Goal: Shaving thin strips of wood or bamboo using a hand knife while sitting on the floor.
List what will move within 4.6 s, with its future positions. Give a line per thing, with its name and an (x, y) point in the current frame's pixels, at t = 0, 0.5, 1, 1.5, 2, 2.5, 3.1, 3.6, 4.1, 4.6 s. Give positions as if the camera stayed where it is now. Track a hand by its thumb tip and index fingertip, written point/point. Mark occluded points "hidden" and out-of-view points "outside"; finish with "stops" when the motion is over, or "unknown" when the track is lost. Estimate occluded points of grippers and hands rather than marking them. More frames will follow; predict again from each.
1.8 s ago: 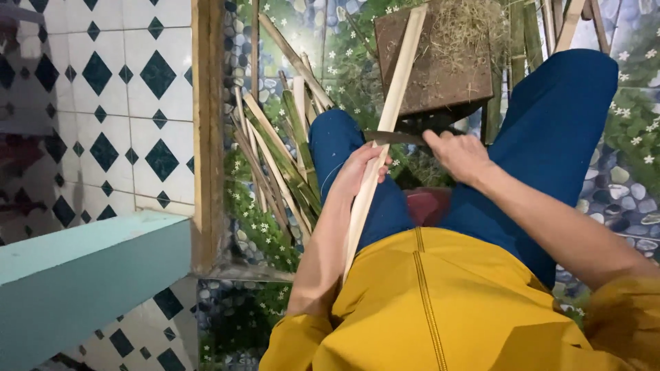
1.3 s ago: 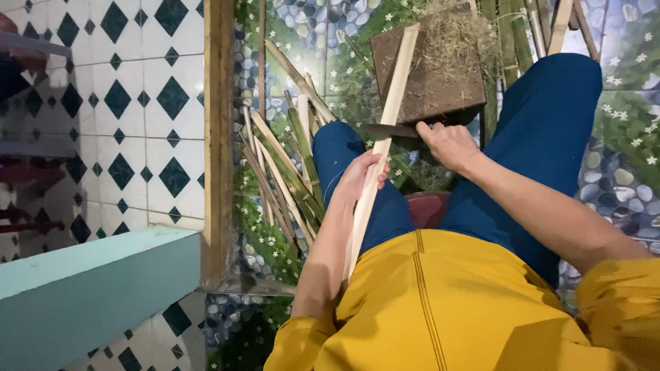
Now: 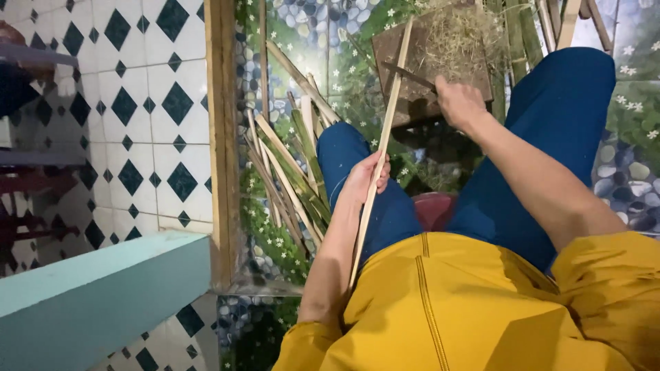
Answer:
dark-bladed knife: (420, 80) (430, 69) (438, 41) (442, 57) (426, 99) (428, 112) (383, 160) (393, 156) (418, 113) (411, 127)
left hand: (381, 150)/(389, 158) (381, 151)/(388, 160) (378, 148)/(384, 157) (385, 156)/(391, 151) (388, 155)/(390, 141) (389, 178)/(394, 160) (386, 167)/(385, 149) (393, 171)/(395, 166) (392, 172)/(377, 154) (387, 168)/(381, 151)
right hand: (440, 98)/(444, 93) (465, 86)/(453, 79) (466, 62)/(457, 59) (452, 81)/(459, 75) (435, 124)/(450, 122) (439, 135)/(440, 126) (420, 170)/(401, 155) (427, 162)/(412, 151) (439, 132)/(442, 123) (437, 138)/(430, 130)

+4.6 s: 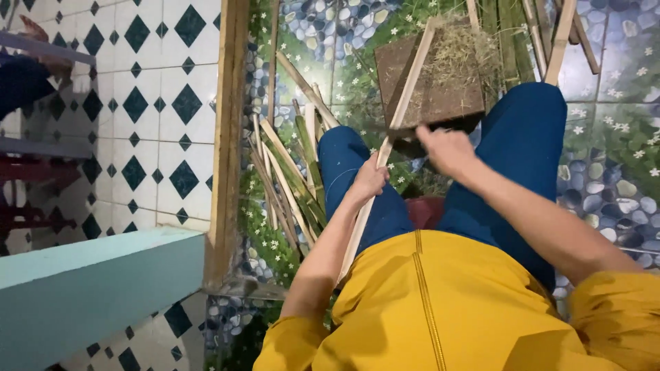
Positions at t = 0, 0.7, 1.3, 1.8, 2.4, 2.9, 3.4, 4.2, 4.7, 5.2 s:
dark-bladed knife: (407, 132) (448, 60) (423, 98) (407, 120) (410, 138) (417, 101) (412, 93) (415, 133) (401, 143) (435, 116)
left hand: (383, 169)/(378, 154) (383, 170)/(384, 155) (383, 168)/(381, 151) (384, 168)/(382, 149) (381, 175)/(380, 149) (382, 169)/(382, 150) (381, 169)/(383, 151) (381, 160)/(383, 157) (380, 162)/(381, 159) (362, 184)/(369, 184)
right hand: (431, 143)/(425, 135) (475, 90)/(467, 66) (444, 111)/(442, 109) (436, 130)/(432, 123) (446, 145)/(432, 135) (441, 105)/(440, 105) (452, 102)/(439, 99) (436, 148)/(435, 135) (430, 152)/(425, 142) (437, 132)/(446, 128)

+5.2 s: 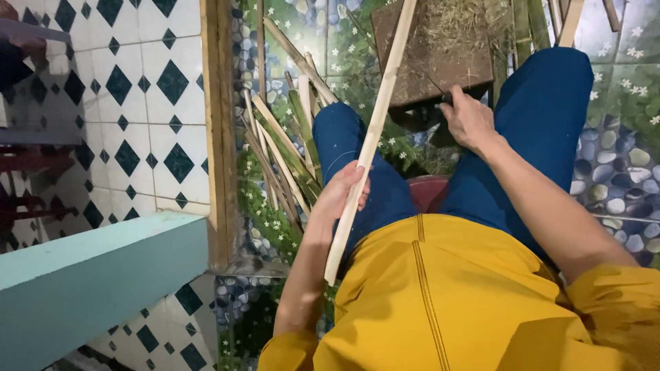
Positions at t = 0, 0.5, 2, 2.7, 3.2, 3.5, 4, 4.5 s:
pale flat bamboo strip: (373, 134) (373, 132) (383, 131) (385, 127) (383, 128) (384, 130) (389, 131) (389, 128)
dark-bladed knife: (440, 91) (474, 27) (409, 118) (413, 70) (444, 31) (407, 127) (394, 161) (411, 126)
left hand: (363, 169)/(370, 167) (365, 163)/(376, 160) (372, 155)/(385, 140) (375, 153)/(386, 141) (372, 158)/(382, 143) (374, 160)/(383, 145) (381, 163)/(385, 147) (383, 164)/(382, 140)
right hand: (443, 109)/(452, 103) (488, 65)/(494, 27) (429, 133)/(423, 118) (433, 95)/(433, 80) (461, 58)/(464, 52) (432, 142)/(425, 126) (428, 169)/(417, 158) (442, 138)/(436, 129)

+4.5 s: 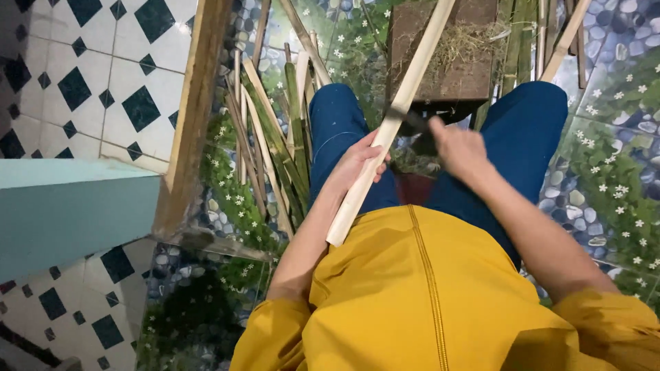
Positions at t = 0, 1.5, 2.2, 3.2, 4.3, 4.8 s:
pale flat bamboo strip: (394, 117) (386, 125) (388, 123) (377, 149) (380, 142) (379, 141)
dark-bladed knife: (415, 121) (421, 113) (411, 123) (416, 96) (406, 102) (444, 53)
left hand: (382, 150)/(382, 129) (377, 143)/(383, 132) (379, 144)/(384, 131) (365, 167)/(374, 154) stops
right hand: (441, 138)/(436, 129) (434, 138)/(430, 120) (426, 146)/(421, 126) (437, 123)/(436, 111) (440, 120)/(428, 113) (462, 88)/(461, 84)

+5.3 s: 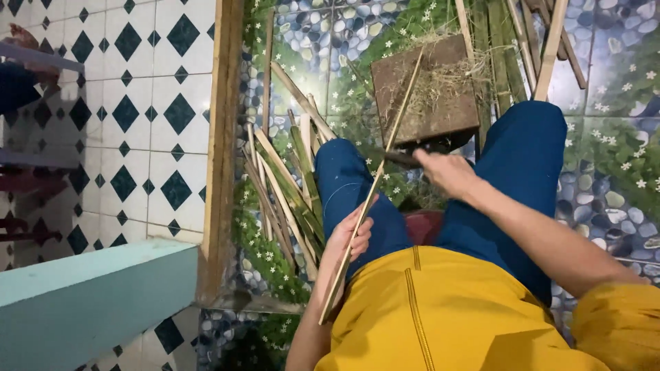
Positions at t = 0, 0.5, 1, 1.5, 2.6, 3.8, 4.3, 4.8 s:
pale flat bamboo strip: (374, 185) (373, 185) (377, 195) (380, 171) (391, 156) (383, 179) (383, 172) (381, 182)
dark-bladed knife: (402, 159) (407, 126) (443, 113) (437, 119) (413, 147) (401, 147) (410, 134) (455, 54)
left hand: (362, 212)/(375, 197) (360, 209)/(374, 194) (373, 224)/(377, 199) (372, 181)/(379, 168) (386, 190)/(380, 175) (372, 219)/(371, 199) stops
right hand: (427, 171)/(422, 161) (425, 146)/(421, 137) (440, 137)/(448, 127) (439, 144)/(443, 147) (435, 163)/(435, 155) (433, 158)/(423, 148) (432, 145)/(427, 140) (477, 76)/(472, 62)

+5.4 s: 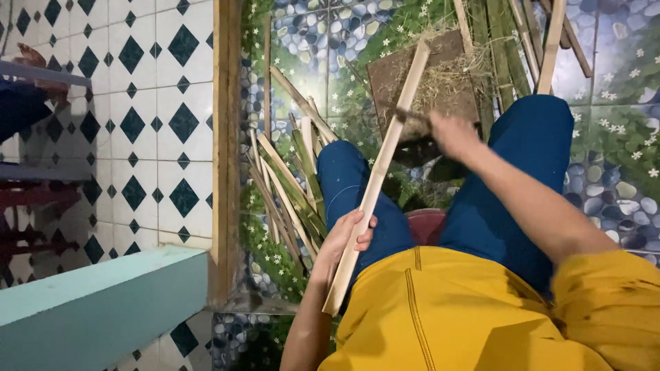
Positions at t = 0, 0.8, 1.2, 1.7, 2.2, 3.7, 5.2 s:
dark-bladed knife: (415, 115) (411, 127) (458, 56) (423, 121) (410, 126) (400, 173) (426, 89)
left hand: (365, 212)/(375, 208) (374, 220)/(372, 202) (374, 219)/(369, 201) (368, 207)/(383, 218) (365, 206)/(384, 222) (366, 212)/(376, 212) (361, 223)/(372, 225)
right hand: (432, 135)/(433, 130) (442, 134)/(437, 130) (479, 78)/(470, 73) (442, 137)/(442, 131) (437, 138)/(432, 127) (429, 185)/(423, 173) (449, 105)/(448, 102)

